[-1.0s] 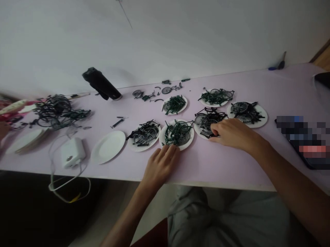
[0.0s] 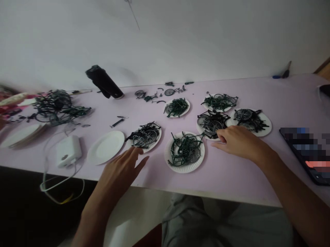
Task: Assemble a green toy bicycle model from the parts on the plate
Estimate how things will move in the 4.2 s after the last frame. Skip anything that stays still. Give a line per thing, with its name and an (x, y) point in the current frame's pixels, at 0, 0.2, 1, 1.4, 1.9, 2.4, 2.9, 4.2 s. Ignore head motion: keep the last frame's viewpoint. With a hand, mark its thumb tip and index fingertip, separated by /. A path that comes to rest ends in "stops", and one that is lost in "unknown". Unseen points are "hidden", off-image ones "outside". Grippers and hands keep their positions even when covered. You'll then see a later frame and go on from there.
paper plate of green bicycle frames and wheels: (185, 152) (185, 152) (185, 152) (185, 152) (185, 152) (185, 152) (185, 152) (206, 156)
paper plate of small green parts: (177, 108) (177, 108) (177, 108) (179, 108) (181, 101) stops
paper plate of black bicycle parts: (145, 137) (145, 137) (145, 137) (145, 137) (145, 137) (144, 136) (153, 122) (154, 120)
left hand: (146, 154)/(144, 155) (170, 135)/(170, 133) (207, 104)/(207, 100) (170, 116)/(169, 119) (163, 124)/(162, 121) (133, 155)/(144, 150) (159, 139)/(159, 138) (189, 159)/(191, 135)
right hand: (214, 142)/(225, 143) (211, 137)/(222, 138) (212, 136)/(224, 138) (207, 138)/(217, 140) (208, 137)/(219, 140) (207, 136)/(219, 140) (219, 140)/(228, 141) (214, 132)/(221, 137)

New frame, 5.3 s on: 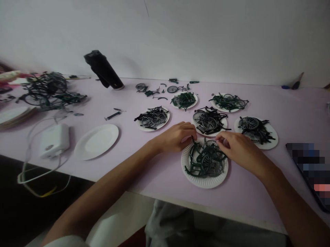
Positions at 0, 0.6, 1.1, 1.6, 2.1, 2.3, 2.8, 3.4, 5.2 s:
small black screwdriver: hidden hidden hidden hidden hidden hidden hidden outside (320, 142)
spoked toy bicycle wheel: hidden (213, 136) (221, 139) (224, 140) (218, 146) (218, 149) stops
left hand: (191, 139)/(197, 143) (195, 138)/(200, 140) (199, 141)/(200, 139) (196, 133)/(194, 129) (195, 131)/(193, 127) (196, 132)/(194, 129) (207, 148)/(208, 136) (207, 147)/(209, 146) (204, 148)/(205, 144)
right hand: (219, 142)/(217, 143) (222, 136)/(216, 132) (223, 131)/(221, 133) (223, 130)/(224, 132) (218, 134)/(217, 136) (217, 135)/(216, 139) (204, 149)/(204, 144) outside (311, 144)/(312, 136)

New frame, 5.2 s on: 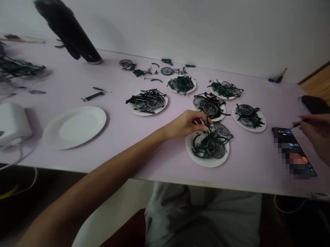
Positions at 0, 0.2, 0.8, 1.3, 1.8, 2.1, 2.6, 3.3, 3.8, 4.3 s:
small black screwdriver: (301, 123) (260, 107) (228, 119) (228, 121) (225, 123) (225, 121) (226, 121) (224, 117) stops
right hand: (294, 126)/(296, 119) (254, 109)/(260, 103) (231, 118)/(239, 115) (226, 123)/(234, 120) (224, 126)/(230, 124) (225, 125)/(225, 117) (223, 121)/(224, 115) (225, 119)/(224, 110) (227, 118)/(223, 111) (235, 118)/(227, 113)

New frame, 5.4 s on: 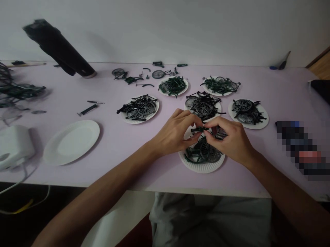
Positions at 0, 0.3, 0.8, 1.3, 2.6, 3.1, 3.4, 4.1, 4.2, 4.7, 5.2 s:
green toy bicycle frame: (205, 140) (205, 140) (211, 144) stops
small black screwdriver: (215, 131) (215, 132) hidden hidden (233, 120) (225, 126) hidden hidden hidden hidden hidden
spoked toy bicycle wheel: (220, 133) (219, 134) (219, 130) (224, 126) (223, 118) (210, 123) stops
left hand: (200, 132)/(201, 128) (198, 138)/(198, 132) (195, 128)/(196, 126) (207, 123)/(206, 125) (193, 121)/(205, 115) (199, 112)/(199, 113) (205, 119)/(204, 119) (207, 118)/(203, 123) stops
right hand: (207, 132)/(206, 131) (206, 133)/(204, 131) (220, 130)/(223, 124) (220, 130)/(219, 125) (223, 119)/(230, 128) (213, 126)/(221, 132) (214, 125)/(218, 131) (214, 128)/(209, 110) stops

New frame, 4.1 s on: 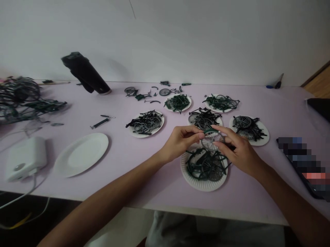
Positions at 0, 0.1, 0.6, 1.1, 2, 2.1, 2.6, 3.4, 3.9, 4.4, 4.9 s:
left hand: (208, 135)/(205, 139) (209, 135)/(204, 139) (207, 134)/(203, 141) (208, 135)/(204, 141) (208, 136)/(205, 140) (209, 136)/(205, 142) (208, 136)/(204, 137) (207, 138)/(201, 145) (206, 138)/(201, 142) stops
right hand: (215, 144)/(211, 127) (215, 144)/(211, 127) (215, 144)/(210, 126) (216, 145)/(210, 128) (216, 144)/(210, 128) (216, 143)/(210, 128) (212, 150)/(210, 129) (210, 159)/(212, 131) (210, 155)/(212, 125) (212, 153)/(213, 126) (213, 153)/(212, 128)

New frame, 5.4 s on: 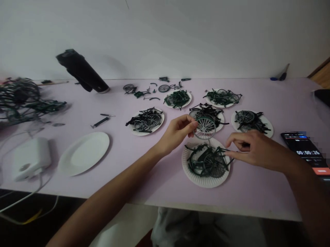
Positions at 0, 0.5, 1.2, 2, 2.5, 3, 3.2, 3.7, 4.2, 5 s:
spoked toy bicycle wheel: (205, 127) (209, 137) (208, 135) (208, 136) (206, 126) (208, 134) (210, 132) (211, 132) (211, 134) (211, 135)
curved green toy fender: hidden hidden hidden hidden (226, 123) (225, 117) (219, 121) (218, 121) (216, 124) (215, 125)
left hand: (201, 123)/(195, 129) (205, 129)/(199, 134) (204, 129)/(199, 133) (204, 130)/(199, 133) (206, 132)/(199, 121) (210, 136)/(201, 133) (211, 136)/(199, 133) (211, 137)/(201, 136) (211, 139)/(200, 138) (208, 136)/(200, 140)
right hand: (225, 153)/(227, 149) (228, 155)/(231, 155) (228, 143)/(230, 141) (230, 152)/(237, 155) (232, 128)/(233, 130) (229, 126)/(231, 127) (225, 129)/(226, 129) (223, 129)/(226, 131) (221, 133)/(223, 133) (220, 133)/(222, 133)

